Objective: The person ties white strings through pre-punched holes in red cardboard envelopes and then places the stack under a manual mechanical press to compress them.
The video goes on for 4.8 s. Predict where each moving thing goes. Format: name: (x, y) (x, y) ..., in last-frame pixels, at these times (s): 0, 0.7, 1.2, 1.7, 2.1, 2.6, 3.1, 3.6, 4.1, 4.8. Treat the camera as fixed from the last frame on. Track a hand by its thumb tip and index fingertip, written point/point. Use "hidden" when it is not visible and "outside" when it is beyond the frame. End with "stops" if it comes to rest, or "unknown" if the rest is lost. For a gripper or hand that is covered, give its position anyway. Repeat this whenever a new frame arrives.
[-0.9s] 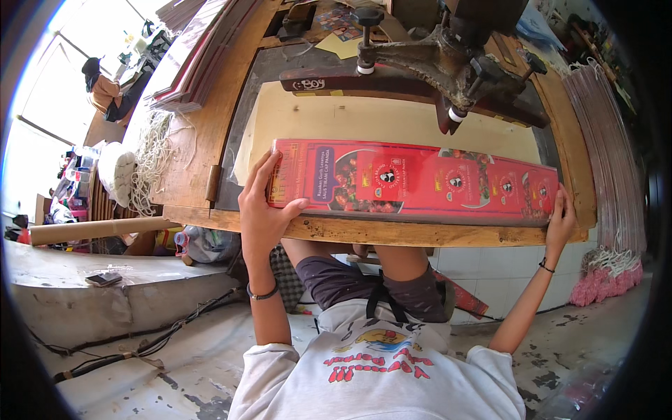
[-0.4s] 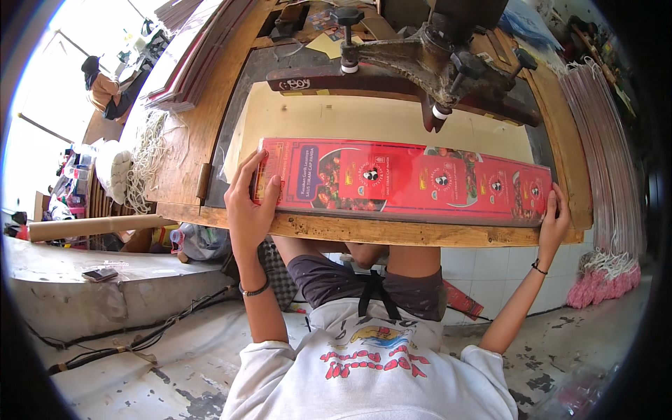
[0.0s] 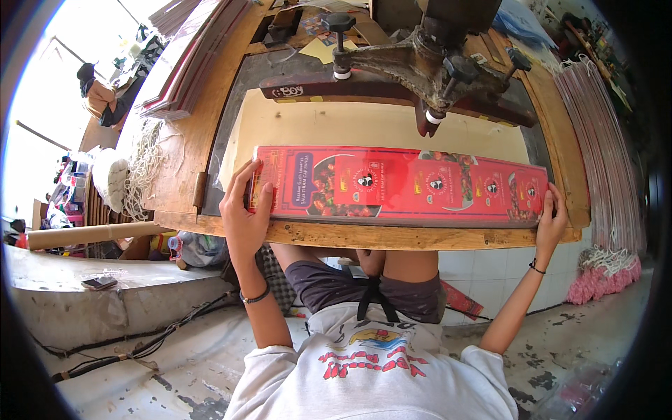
stack of long red printed cardboard envelopes: (401, 186) (402, 184) (403, 185) (403, 183) (404, 183) (401, 185) (402, 180) (402, 182) (402, 182) (369, 178)
left hand: (268, 183)/(257, 161) (263, 181)/(257, 162) (264, 183)/(257, 163) (267, 184)/(258, 164) (266, 183)/(259, 163) (266, 182)/(252, 162) (269, 181)/(256, 161) (265, 180)/(252, 162) (255, 182)/(253, 166) (216, 147)/(212, 139)
right hand: (549, 192)/(550, 183) (551, 194)/(551, 187) (551, 194)/(550, 189) (551, 194)/(550, 189) (551, 195)/(551, 190) (551, 192)/(550, 186) (551, 189)/(550, 184) (548, 190)/(547, 186) (552, 193)/(552, 188) (560, 178)/(560, 170)

